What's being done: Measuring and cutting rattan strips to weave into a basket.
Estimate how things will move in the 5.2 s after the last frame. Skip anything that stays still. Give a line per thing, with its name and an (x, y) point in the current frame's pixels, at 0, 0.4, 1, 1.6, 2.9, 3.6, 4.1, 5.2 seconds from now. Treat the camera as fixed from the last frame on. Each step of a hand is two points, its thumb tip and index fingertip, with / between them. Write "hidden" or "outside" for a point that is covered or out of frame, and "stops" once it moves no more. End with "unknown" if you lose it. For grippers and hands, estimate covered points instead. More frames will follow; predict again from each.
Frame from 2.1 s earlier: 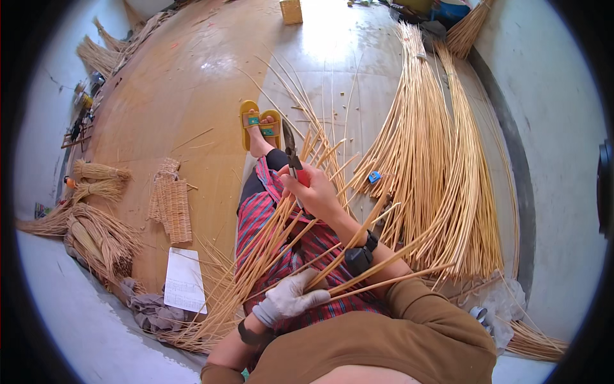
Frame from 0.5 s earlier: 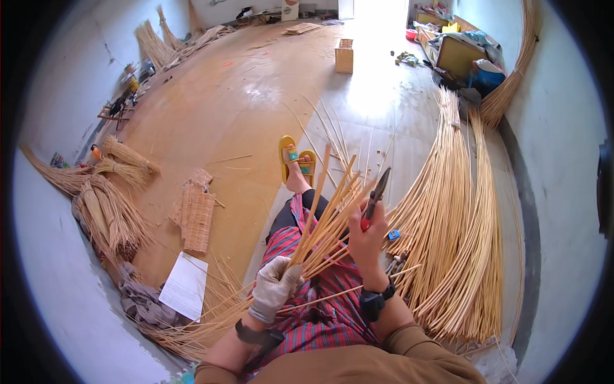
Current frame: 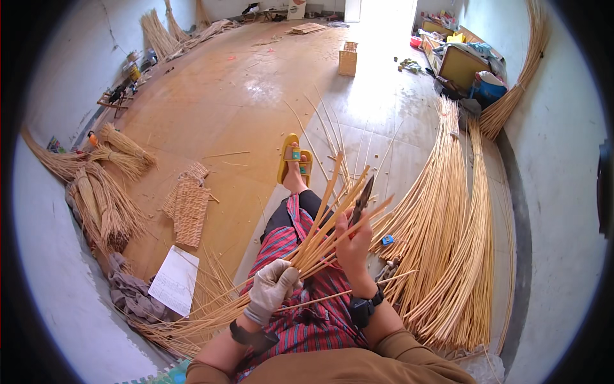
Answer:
red-handled cutters: (360, 208) (364, 201) (346, 216) (348, 220) hidden hidden (433, 281) (433, 281)
small bunch of rattan strips: (288, 273) (288, 274) (286, 278) (284, 275) (299, 278) (289, 282) (273, 267) (277, 261)
left hand: (293, 269)/(295, 274) (293, 270)/(296, 277) (299, 271)/(304, 275) (305, 270)/(309, 271) (310, 308)/(299, 264) (307, 290)/(293, 248) (304, 263)/(297, 258) (367, 279)/(367, 280)
right hand: (336, 215)/(344, 214) (342, 209)/(348, 207) (325, 227)/(335, 206) (327, 231)/(333, 223) (434, 273)/(452, 262) (354, 252)/(346, 243) (354, 252)/(351, 247) (343, 258)/(344, 257)

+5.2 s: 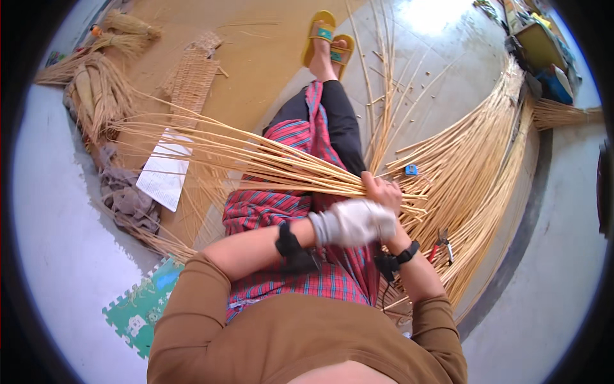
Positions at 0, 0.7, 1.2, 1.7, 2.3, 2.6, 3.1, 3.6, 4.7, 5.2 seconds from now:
small bunch of rattan strips: (283, 165) (438, 46) (410, 90) stops
rectangular woven rattan panel: (191, 94) (191, 94) (191, 94) (204, 84) (229, 69) (275, 79) (297, 190) (298, 196) (305, 185) (295, 179)
left hand: (389, 234)/(387, 232) (233, 161)/(233, 160) (215, 138)/(204, 138) (204, 123)/(203, 126) (199, 134)/(205, 125) (209, 155)/(215, 143) (218, 191)/(222, 175) (232, 202)/(212, 175) (365, 199)/(384, 185) (366, 188)/(377, 182)
right hand: (364, 184)/(365, 182) (396, 147)/(396, 145) (305, 44)/(308, 37) (390, 170)/(393, 164) (334, 156)/(342, 144) (392, 123)/(389, 123) (388, 220)/(387, 216) (401, 168)/(407, 163) (340, 221)/(371, 204) (345, 211)/(368, 195)

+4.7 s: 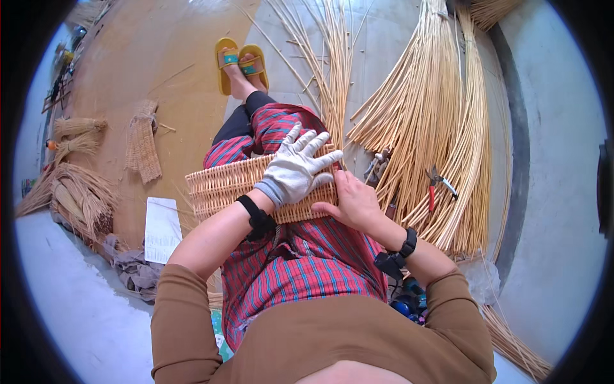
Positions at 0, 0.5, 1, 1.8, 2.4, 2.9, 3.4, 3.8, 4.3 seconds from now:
rectangular woven rattan panel: (261, 189) (256, 188) (263, 188) (263, 188) (282, 182) (274, 187) (276, 188) (271, 183) (270, 184)
blue tape measure: hidden hidden (385, 201) (273, 238) (327, 160) (370, 157) (362, 165) (318, 195) (313, 202)
left hand: (327, 174)/(339, 152) (323, 163)/(331, 152) (178, 217)/(176, 210) (258, 234)/(260, 236) (231, 195)/(202, 180) (218, 200)/(197, 183) (204, 195)/(208, 195) (199, 199)/(207, 196) (206, 193)/(213, 192)
right hand: (313, 206)/(337, 176) (316, 194)/(332, 169) (384, 187)/(383, 175) (300, 228)/(299, 203) (322, 156)/(334, 151) (353, 154)/(363, 150) (351, 159)/(355, 167) (314, 185)/(323, 191) (312, 190)/(324, 191)

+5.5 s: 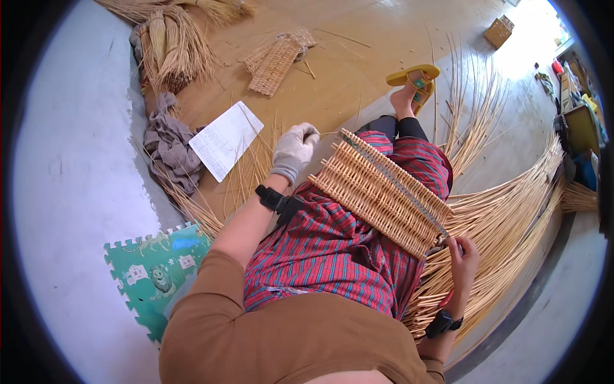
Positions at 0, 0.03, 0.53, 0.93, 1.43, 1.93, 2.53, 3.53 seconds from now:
blue tape measure: (459, 248) (459, 249) (456, 234) (457, 235) (447, 259) (442, 261) (440, 261) (436, 255)
left hand: (320, 141)/(319, 136) (315, 136)/(314, 129) (342, 166)/(338, 139) (340, 163)/(335, 135) (305, 165)/(312, 155) (309, 183)/(306, 166) (305, 179)/(303, 164) (427, 217)/(439, 213)
right hand: (453, 241)/(455, 242) (452, 240)/(455, 242) (452, 224)/(454, 227) (451, 225)/(453, 228) (439, 251)/(442, 253) (434, 254)/(438, 255) (431, 253)/(434, 255) (444, 236)/(433, 240)

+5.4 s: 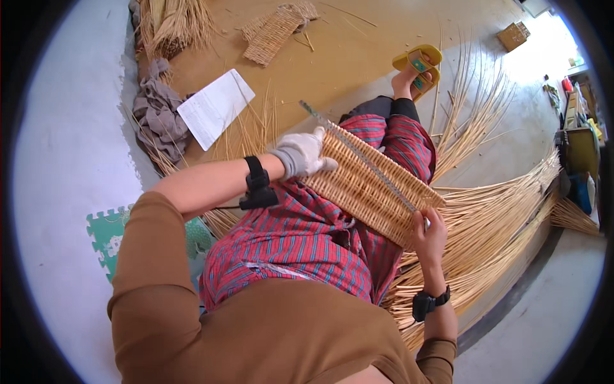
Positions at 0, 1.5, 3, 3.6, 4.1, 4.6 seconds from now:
rectangular woven rattan panel: (374, 184) (400, 194) (400, 194) (383, 184) (381, 183) (378, 182)
blue tape measure: (425, 222) (442, 224) (395, 283) (386, 272) (381, 271) (381, 271)
left hand: (336, 166)/(314, 127) (315, 141)/(303, 108) (402, 272)/(399, 266) (427, 196)/(447, 178) (427, 189)/(440, 185) (426, 188)/(439, 184)
right hand: (419, 212)/(422, 215) (438, 211)/(441, 212) (397, 268)/(410, 233) (401, 252)/(384, 257) (395, 252)/(379, 257) (394, 252)/(379, 257)

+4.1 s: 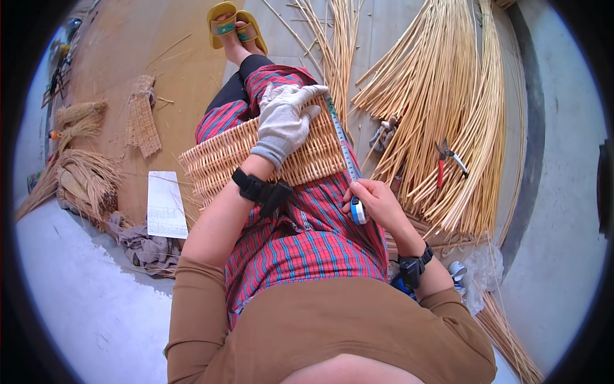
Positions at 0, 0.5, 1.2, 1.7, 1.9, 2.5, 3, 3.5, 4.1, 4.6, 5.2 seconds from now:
red-handled cutters: (442, 158) (442, 158) (442, 158) (439, 154) (439, 162) (315, 161) (292, 159) (317, 117) (293, 126) (297, 104) (306, 77)
rectangular woven rattan panel: (266, 152) (263, 153) (263, 155) (264, 153) (252, 147) (188, 126) (183, 129) (184, 135) (199, 129) (194, 132) (207, 132)
blue tape measure: (358, 210) (358, 210) (382, 189) hidden hidden hidden hidden hidden hidden hidden hidden
left hand: (314, 107)/(323, 89) (314, 107)/(322, 90) (309, 136)/(309, 109) (264, 181)/(282, 176) (256, 175)/(271, 162) (186, 172)/(199, 146) (185, 176)/(197, 149) (192, 170)/(208, 148) (199, 167)/(218, 149) (204, 167)/(223, 146) (218, 164)/(235, 146)
right hand: (353, 183)/(346, 199) (352, 183)/(346, 199) (383, 159)/(370, 169) (427, 166)/(452, 152) (431, 174)/(453, 163) (308, 167)/(319, 127) (294, 171)/(300, 122) (317, 136)/(328, 128) (288, 139)/(295, 98) (295, 126)/(302, 100) (303, 94)/(313, 91)

